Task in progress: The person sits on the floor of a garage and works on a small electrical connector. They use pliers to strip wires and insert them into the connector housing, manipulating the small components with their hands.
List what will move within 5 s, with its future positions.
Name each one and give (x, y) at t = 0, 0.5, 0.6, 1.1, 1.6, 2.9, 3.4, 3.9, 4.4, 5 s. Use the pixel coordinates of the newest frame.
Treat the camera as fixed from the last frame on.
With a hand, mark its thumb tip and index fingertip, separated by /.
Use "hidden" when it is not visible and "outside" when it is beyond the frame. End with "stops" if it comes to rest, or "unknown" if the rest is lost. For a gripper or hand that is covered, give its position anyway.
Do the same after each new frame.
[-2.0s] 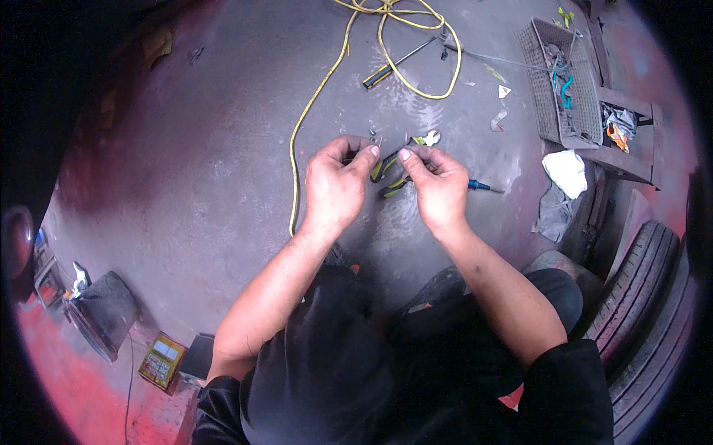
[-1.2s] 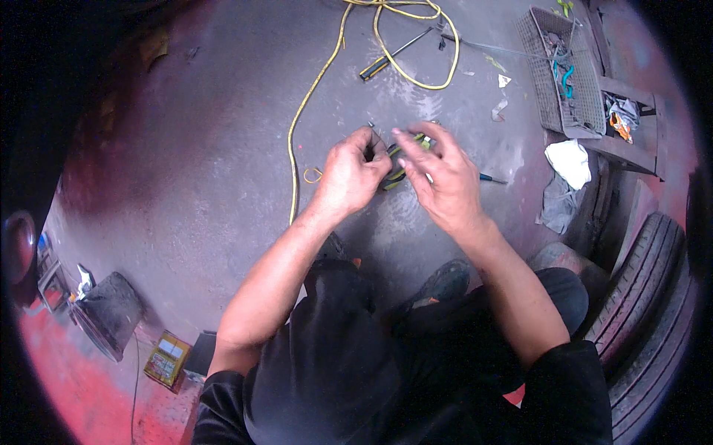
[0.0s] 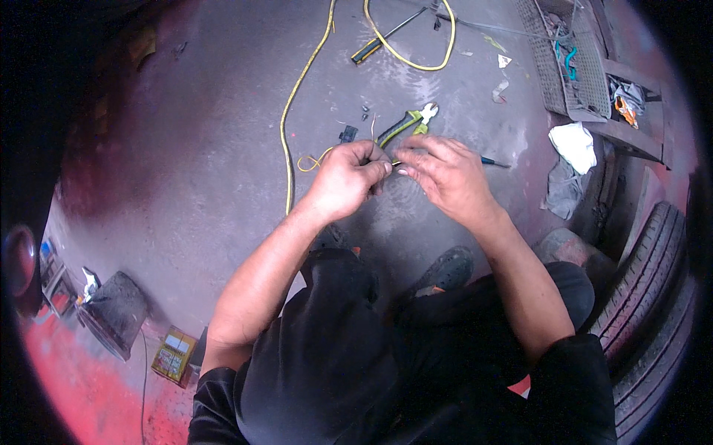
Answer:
small orange circuit board connector with short yellow wire: hidden (423, 192) (424, 191) (434, 175) (429, 184) (427, 195) stops
left hand: (385, 164)/(383, 172) (381, 165)/(377, 158) (380, 167)/(376, 160) (362, 149)/(360, 143) (396, 160)/(396, 150) (403, 151)/(413, 140) (390, 153)/(400, 140) (390, 154)/(397, 143) (396, 161)/(394, 158) (394, 165)/(390, 160)
right hand: (409, 172)/(402, 151) (408, 161)/(408, 171) (407, 162)/(406, 167) (419, 151)/(416, 150) (415, 157)/(408, 153) (407, 166)/(404, 168) (404, 168)/(403, 169) (405, 170)/(407, 168) (403, 174)/(409, 170) (401, 176)/(407, 174)

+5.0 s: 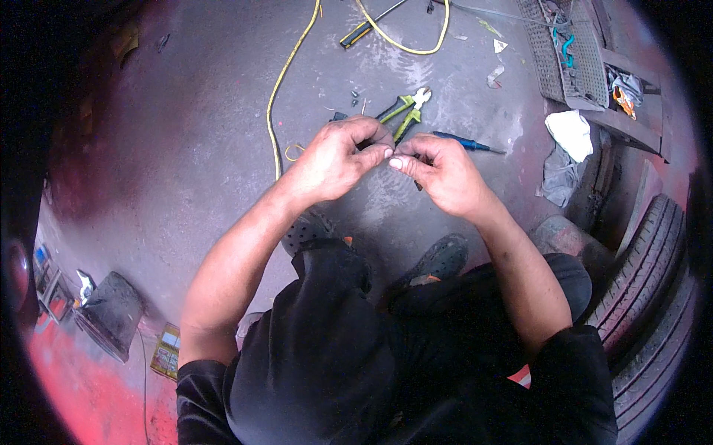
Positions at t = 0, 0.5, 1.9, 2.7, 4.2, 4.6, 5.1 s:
small orange circuit board connector with short yellow wire: (419, 186) (426, 193) hidden hidden (430, 169) (426, 190) (428, 191)
left hand: (385, 153)/(382, 147) (397, 166)/(399, 160) (388, 165)/(385, 154) (390, 151)/(373, 163) (385, 151)/(380, 164) (387, 171)/(392, 155) (389, 176)/(399, 157)
right hand: (394, 164)/(399, 162) (402, 167)/(406, 186) (406, 165)/(406, 160) (406, 161)/(405, 146) (405, 167)/(408, 152) (411, 166)/(411, 159) (411, 168)/(409, 166)

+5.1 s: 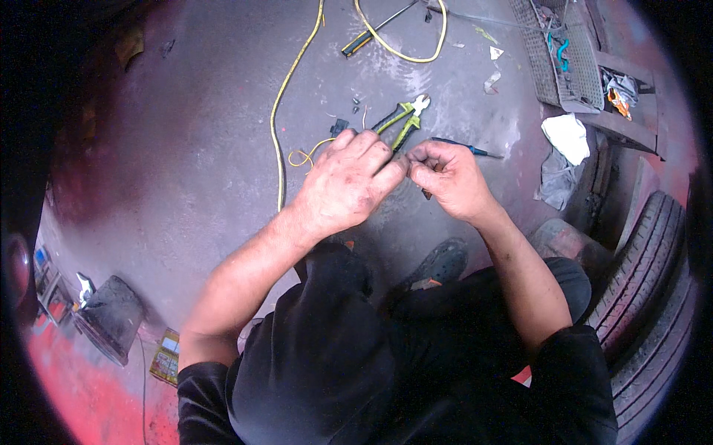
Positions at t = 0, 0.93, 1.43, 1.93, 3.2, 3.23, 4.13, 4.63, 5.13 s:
small orange circuit board connector with short yellow wire: (427, 194) (428, 172) (433, 193) (441, 186) (445, 185) (445, 186) (441, 193) (439, 197) (429, 196)
left hand: (389, 179)/(398, 161) (384, 155)/(384, 166) (388, 169)/(388, 157) (380, 179)/(387, 164) (387, 166)/(389, 154) (387, 168)/(392, 155) (384, 158)/(386, 165) (385, 165)/(378, 165) (386, 173)/(388, 152)
right hand: (410, 172)/(408, 170) (408, 168)/(404, 157) (408, 168)/(407, 172) (410, 152)/(400, 153) (416, 147)/(410, 165) (414, 150)/(408, 171) (404, 173)/(399, 155) (408, 170)/(405, 172) (411, 162)/(407, 166)

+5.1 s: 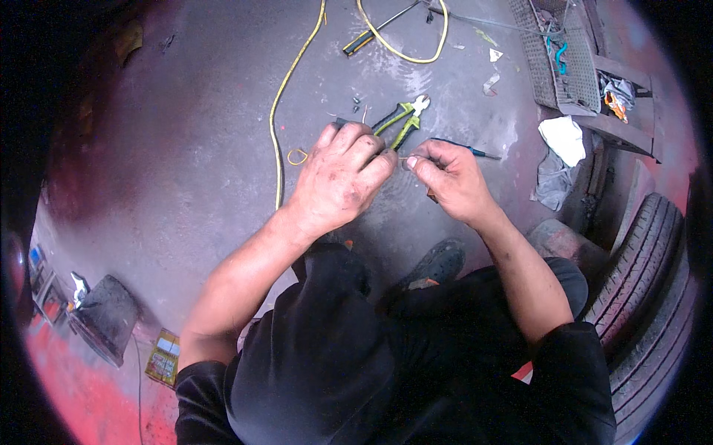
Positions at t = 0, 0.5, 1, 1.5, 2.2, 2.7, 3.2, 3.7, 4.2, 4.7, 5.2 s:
small orange circuit board connector with short yellow wire: (431, 196) (431, 173) (398, 155) (388, 162) (398, 160) (411, 158) (415, 142) (416, 138) (406, 146) stops
left hand: (388, 172)/(391, 152) (348, 149)/(340, 155) (374, 156)/(365, 164) (378, 147)/(369, 164) (374, 134)/(367, 137) (398, 138)/(397, 132) (390, 149)/(390, 142) (401, 160)/(399, 156) (395, 156)/(391, 157) (396, 157)/(390, 162) (393, 155)/(389, 163)
right hand: (413, 162)/(409, 165) (426, 135)/(414, 146) (409, 160)/(404, 124) (400, 163)/(390, 150) (408, 149)/(398, 145) (423, 138)/(411, 136) (431, 139)/(422, 125) (426, 147)/(424, 122) (421, 155)/(417, 128) (411, 164)/(419, 135) (415, 159)/(423, 140)

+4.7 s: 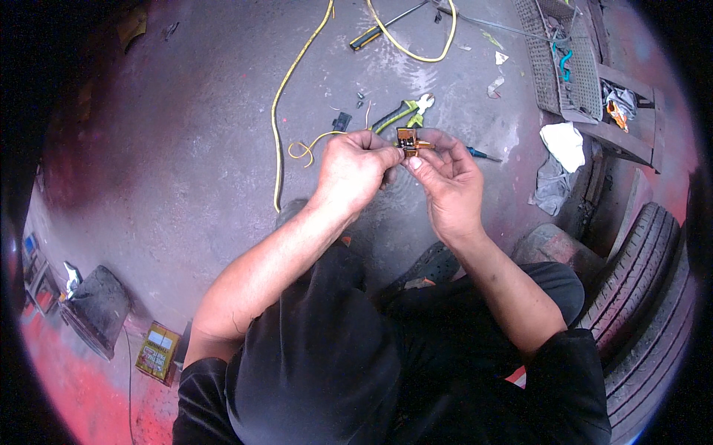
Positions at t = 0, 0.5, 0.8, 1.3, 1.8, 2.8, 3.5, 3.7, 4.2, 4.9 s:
small orange circuit board connector with short yellow wire: (408, 141) (413, 142) (413, 142) (409, 143) (406, 146) (407, 149) (406, 154) (405, 155) (403, 155) (399, 153)
left hand: (399, 154)/(393, 159) (396, 152)/(392, 159) (393, 150)/(385, 156) (396, 148)/(382, 149) (398, 150)/(383, 150) (392, 147)/(384, 154) (391, 160)/(385, 164) (394, 161)/(387, 165) (390, 161)/(385, 165) (387, 167)/(377, 172)
right hand: (415, 161)/(424, 133) (418, 157)/(428, 138) (427, 149)/(428, 135) (423, 149)/(427, 136) (420, 149)/(423, 139) (423, 146)/(425, 138) (420, 147)/(420, 143) stops

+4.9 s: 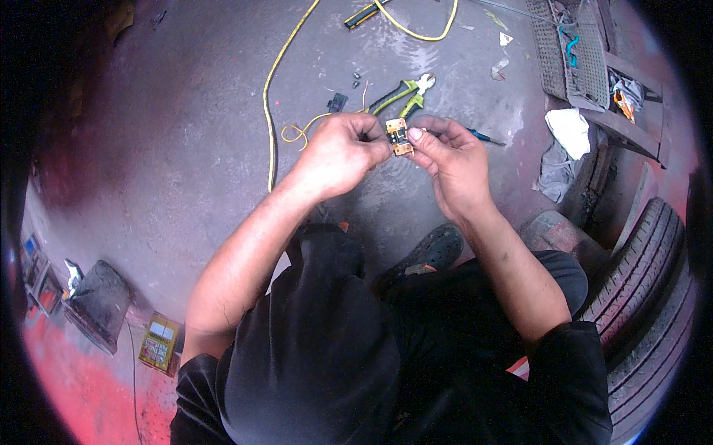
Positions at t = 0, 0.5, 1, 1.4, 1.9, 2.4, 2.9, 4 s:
left hand: (385, 150)/(375, 155) (385, 146)/(383, 134) (387, 148)/(386, 138) (387, 147)/(379, 135) (388, 150)/(383, 139) (381, 143)/(377, 136) (380, 145)/(374, 135) (384, 146)/(381, 123)

